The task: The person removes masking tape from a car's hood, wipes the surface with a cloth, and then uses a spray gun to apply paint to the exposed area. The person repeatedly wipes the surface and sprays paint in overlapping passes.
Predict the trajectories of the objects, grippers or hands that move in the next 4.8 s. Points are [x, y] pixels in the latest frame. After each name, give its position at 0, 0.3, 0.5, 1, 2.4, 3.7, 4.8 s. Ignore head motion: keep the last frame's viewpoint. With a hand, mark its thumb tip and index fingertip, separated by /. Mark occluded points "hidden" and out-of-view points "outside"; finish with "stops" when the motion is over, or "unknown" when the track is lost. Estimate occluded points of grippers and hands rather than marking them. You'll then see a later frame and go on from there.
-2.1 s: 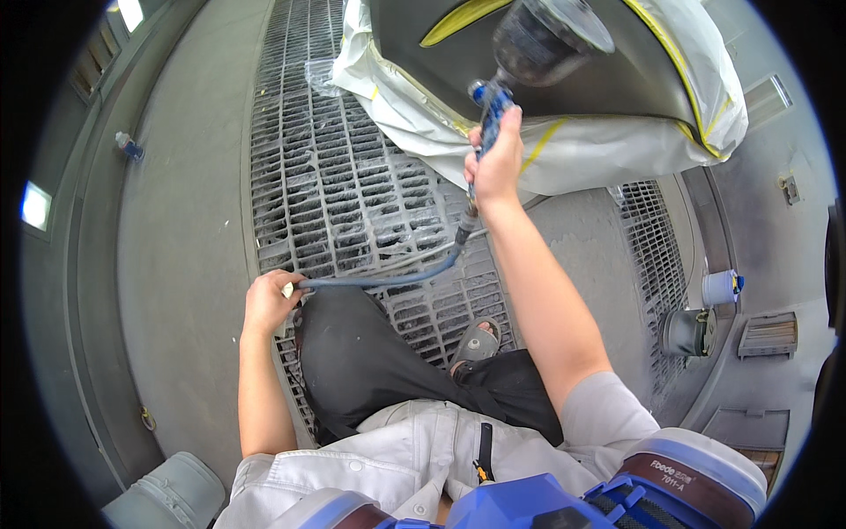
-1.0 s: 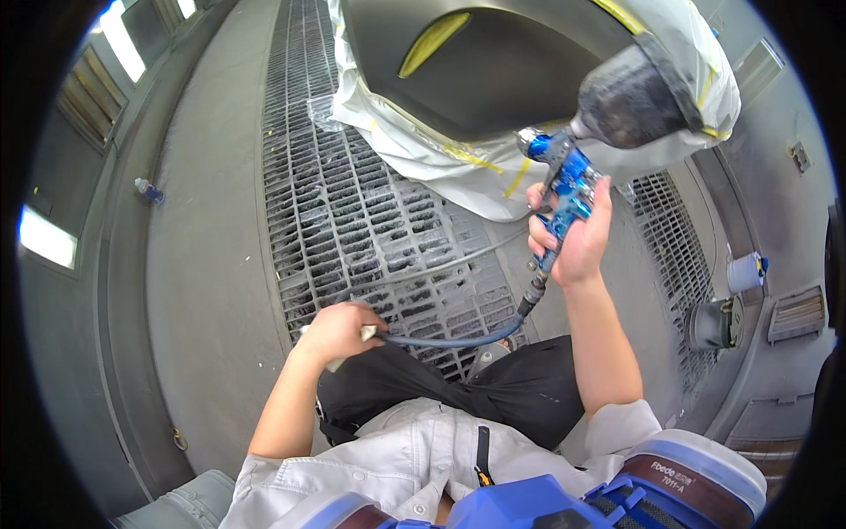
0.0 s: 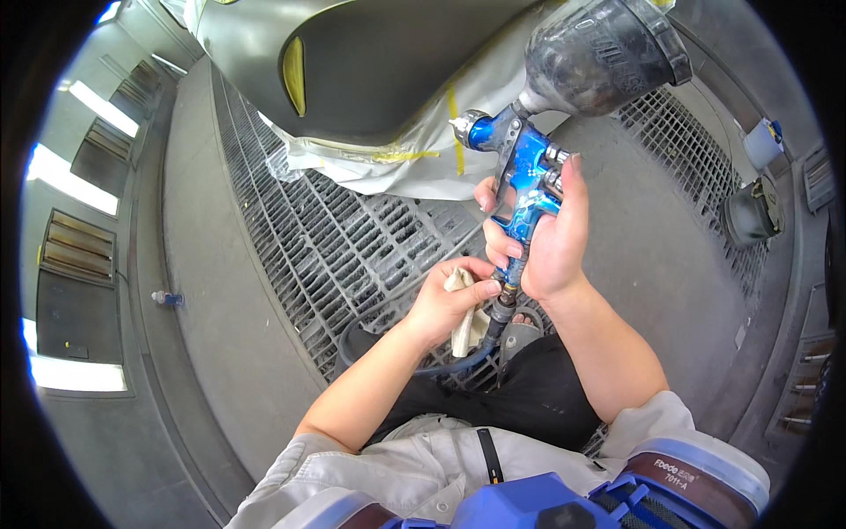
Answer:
blue spray gun with paint cup: [522, 140] [572, 117] [620, 120] [602, 120] [633, 128] [556, 95] outside
blue-gray air hose: [443, 369] [482, 325] [446, 320] [433, 332] [435, 323] [427, 335] [255, 149]
small white wiping cloth: [464, 311] [427, 312] [357, 342] [334, 372] [330, 364] [302, 379] hidden
left hand: [496, 285]/[497, 272] [459, 305]/[457, 281] [385, 338]/[369, 320] [373, 373]/[347, 356] [372, 371]/[345, 354] [373, 383]/[340, 369] outside
right hand: [578, 153]/[501, 167] [625, 144]/[541, 153] [664, 151]/[583, 145] [655, 153]/[569, 145] [685, 182]/[588, 165] [632, 137]/[517, 148] outside/[403, 16]

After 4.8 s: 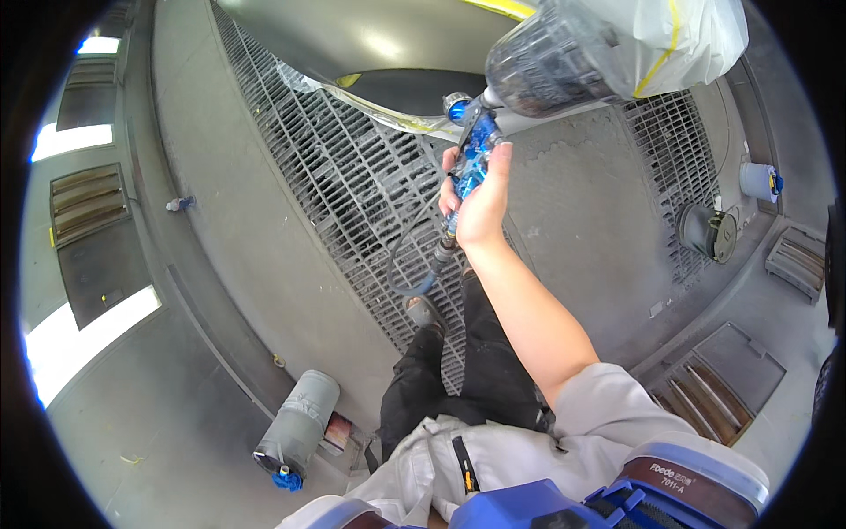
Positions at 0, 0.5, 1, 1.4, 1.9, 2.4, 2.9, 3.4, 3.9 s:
blue spray gun with paint cup: [481, 123] [447, 110] [234, 170] [166, 185] [162, 99] [171, 87] [216, 103] [190, 123] [163, 111]
blue-gray air hose: [412, 290] [366, 315] [222, 331] [153, 312] [114, 188] [130, 141] [181, 141] [180, 166] [169, 159]
small white wiping cloth: hidden hidden hidden [156, 292] [143, 182] [165, 137] [215, 130] [213, 138] [202, 134]
left hand: [373, 473]/[366, 476] [379, 443]/[380, 444] [288, 437]/[289, 438] [162, 286]/[168, 279] [155, 166]/[164, 171] [169, 144]/[176, 143] [218, 143]/[223, 141] [216, 148]/[223, 145] [201, 141]/[211, 138]
right hand: [511, 144]/[458, 154] [481, 128]/[415, 151] [258, 179]/[226, 196] [177, 199]/[162, 198] [154, 121]/[155, 120] [155, 125]/[165, 98] [211, 141]/[210, 107] [189, 151]/[193, 120] [156, 134]/[170, 105]

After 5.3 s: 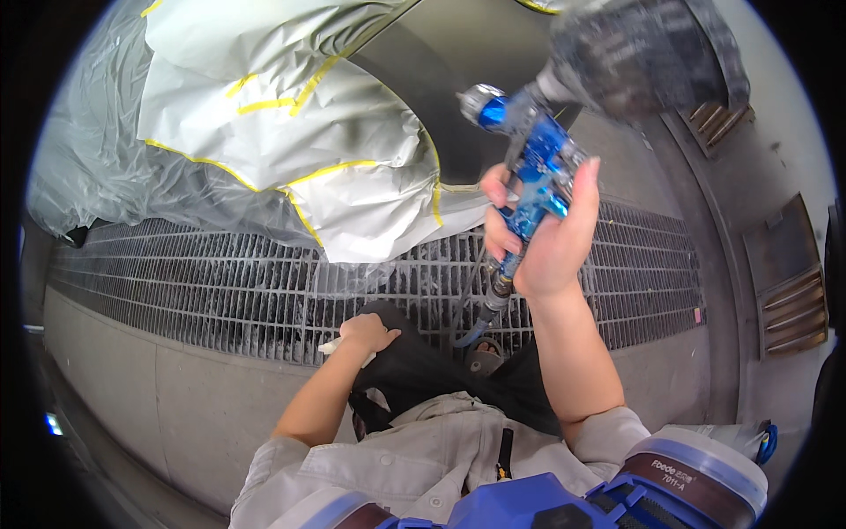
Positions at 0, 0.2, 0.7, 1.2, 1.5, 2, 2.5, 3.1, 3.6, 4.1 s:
blue spray gun with paint cup: [537, 128] [554, 158] [471, 161] [450, 174] [420, 183] [386, 184] [420, 209] [461, 224] [489, 250] [500, 205]
blue-gray air hose: [465, 339] [444, 344] [423, 348] [387, 329] [357, 317] [328, 287] [340, 304] [370, 328] [398, 356] [424, 345]
small white wiping cloth: [330, 346] [328, 328] [321, 328] [310, 347] [299, 357] [306, 371] [301, 375] [287, 382] [290, 376] [300, 362]
left hand: [399, 333]/[373, 333] [393, 319]/[372, 320] [379, 314]/[363, 319] [365, 325]/[351, 333] [352, 332]/[340, 341] [357, 339]/[345, 351] [353, 344]/[342, 355] [338, 351]/[326, 363] [342, 344]/[330, 357] [353, 336]/[340, 345]
right hand: [598, 158]/[508, 163] [595, 192]/[516, 189] [535, 194]/[446, 200] [498, 204]/[420, 206] [469, 223]/[389, 213] [413, 229]/[358, 198] [451, 266]/[388, 230] [490, 250]/[432, 243] [506, 264]/[468, 260] [553, 241]/[479, 251]

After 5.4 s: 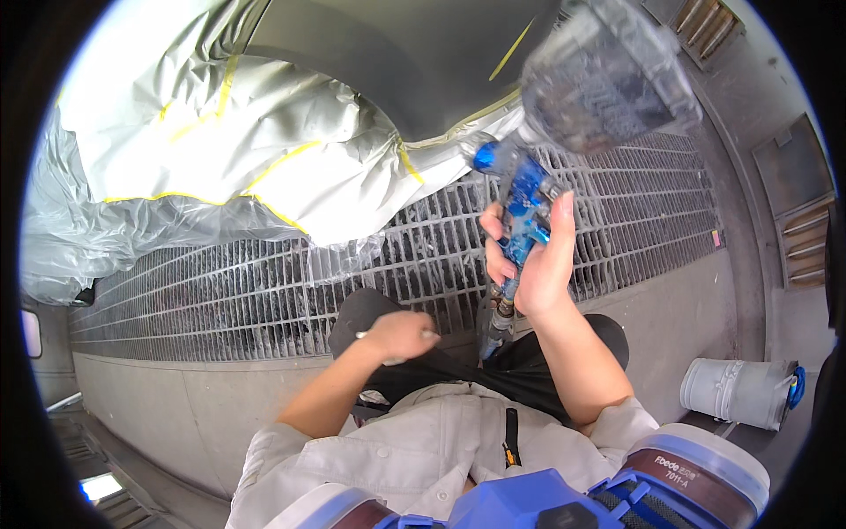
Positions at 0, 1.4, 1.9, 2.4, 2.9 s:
blue spray gun with paint cup: [524, 172] [573, 155] [552, 178] [541, 181] [543, 183]
small white wiping cloth: [394, 354] [464, 335] [450, 335] stops
left hand: [432, 338]/[423, 331] [480, 344]/[477, 335] [464, 344]/[458, 335] stops
right hand: [573, 190]/[494, 212] [617, 160]/[550, 175] [583, 182]/[526, 200] [560, 184]/[520, 196] [568, 184]/[525, 200]

